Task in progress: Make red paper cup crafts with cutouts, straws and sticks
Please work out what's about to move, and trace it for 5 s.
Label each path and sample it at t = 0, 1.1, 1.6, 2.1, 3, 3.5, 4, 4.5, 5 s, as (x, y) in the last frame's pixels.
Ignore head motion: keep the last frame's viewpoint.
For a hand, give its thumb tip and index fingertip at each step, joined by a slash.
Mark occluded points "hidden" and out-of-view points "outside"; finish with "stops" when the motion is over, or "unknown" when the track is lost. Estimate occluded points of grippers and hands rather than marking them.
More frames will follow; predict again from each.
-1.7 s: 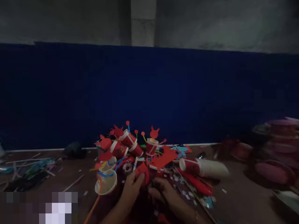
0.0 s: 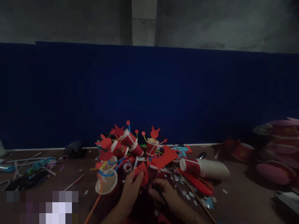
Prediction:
left hand: (143, 171)/(144, 174) (144, 171)/(145, 175) (146, 172)/(146, 178) (148, 173)/(146, 179) (148, 174)/(150, 174) (148, 174)/(149, 174) (148, 175)/(148, 178) stops

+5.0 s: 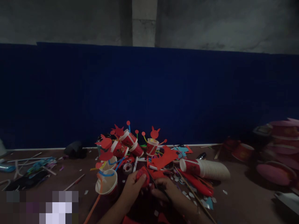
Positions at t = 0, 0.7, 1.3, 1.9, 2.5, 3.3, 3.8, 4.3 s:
right hand: (150, 193)/(154, 195) (151, 195)/(154, 197) (153, 196)/(159, 200) (152, 194)/(157, 195) (151, 194)/(153, 195) (151, 194)/(151, 194) (149, 194)/(154, 197) (152, 195)/(155, 198)

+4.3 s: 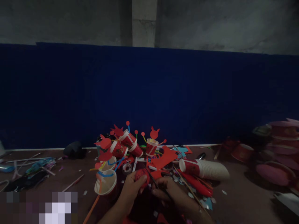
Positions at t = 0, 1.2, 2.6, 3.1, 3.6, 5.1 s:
black scissors: (156, 185) (157, 186) (161, 186) (158, 173) (166, 169) (152, 187)
red paper sheet with drawn outline: hidden hidden (155, 170) (155, 170) (149, 164) hidden
left hand: (149, 174)/(145, 181) (149, 176)/(148, 180) (148, 177)/(146, 181) (145, 178)/(149, 195) (147, 178)/(147, 183) unknown
right hand: (152, 195)/(155, 198) (153, 194)/(157, 196) (157, 194)/(159, 193) (165, 181)/(157, 172) (156, 173)/(158, 168) (143, 189)/(146, 193)

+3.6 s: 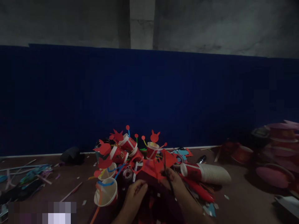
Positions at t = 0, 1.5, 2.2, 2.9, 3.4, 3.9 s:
black scissors: (168, 175) (155, 195) (155, 193) stops
red paper sheet with drawn outline: (151, 170) hidden hidden (138, 181) stops
right hand: (158, 180)/(160, 174) (146, 198)/(148, 201) (146, 195)/(150, 200) (146, 196)/(150, 199) (148, 196)/(151, 201) (148, 192)/(151, 199)

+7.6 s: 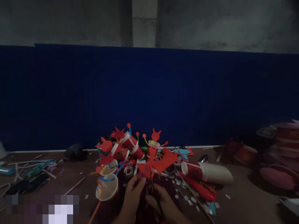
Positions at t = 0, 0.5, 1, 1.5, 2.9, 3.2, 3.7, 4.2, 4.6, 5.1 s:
left hand: (146, 178)/(145, 178) (148, 179)/(146, 179) (149, 180)/(148, 181) (149, 180)/(149, 181) (145, 178)/(142, 177) (145, 178)/(141, 177) (144, 177)/(142, 181) (144, 176)/(142, 182) (145, 178)/(143, 183) (146, 178)/(143, 184)
right hand: (145, 199)/(146, 197) (146, 196)/(141, 184) (147, 194)/(143, 182) (146, 194)/(143, 183) (143, 195)/(147, 195) (142, 197)/(147, 199) (142, 198)/(147, 201) stops

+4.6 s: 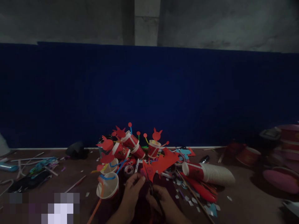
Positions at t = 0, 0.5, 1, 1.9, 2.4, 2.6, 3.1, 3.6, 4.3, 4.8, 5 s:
black scissors: (152, 189) (153, 189) (154, 189) (155, 189) (157, 190) (157, 190) (162, 178) (162, 180) (158, 181) (154, 192) (154, 191)
red paper sheet with drawn outline: (152, 169) (153, 169) (153, 169) (155, 170) (156, 175) (156, 176) (152, 172) (150, 172) (153, 169) stops
tiny red paper cutout: hidden hidden hidden (143, 177) (143, 179) (144, 180) (143, 178) (141, 179) (148, 187) (145, 179) (146, 179)
left hand: (146, 177)/(144, 182) (146, 177)/(143, 184) (147, 177)/(143, 183) (145, 178)/(142, 182) (146, 180)/(142, 183) (147, 180)/(142, 183) (145, 177)/(143, 181) (145, 178)/(145, 183) (154, 197)/(149, 191) (149, 179)/(144, 184) (149, 180)/(144, 185)
right hand: (143, 195)/(148, 200) (145, 194)/(149, 201) (149, 195)/(152, 201) (151, 195)/(156, 206) (153, 199)/(158, 204) (154, 200)/(159, 204) (154, 181)/(157, 185) (153, 184)/(158, 188) (150, 187)/(155, 190) (149, 204)/(153, 202) (148, 202)/(153, 200)

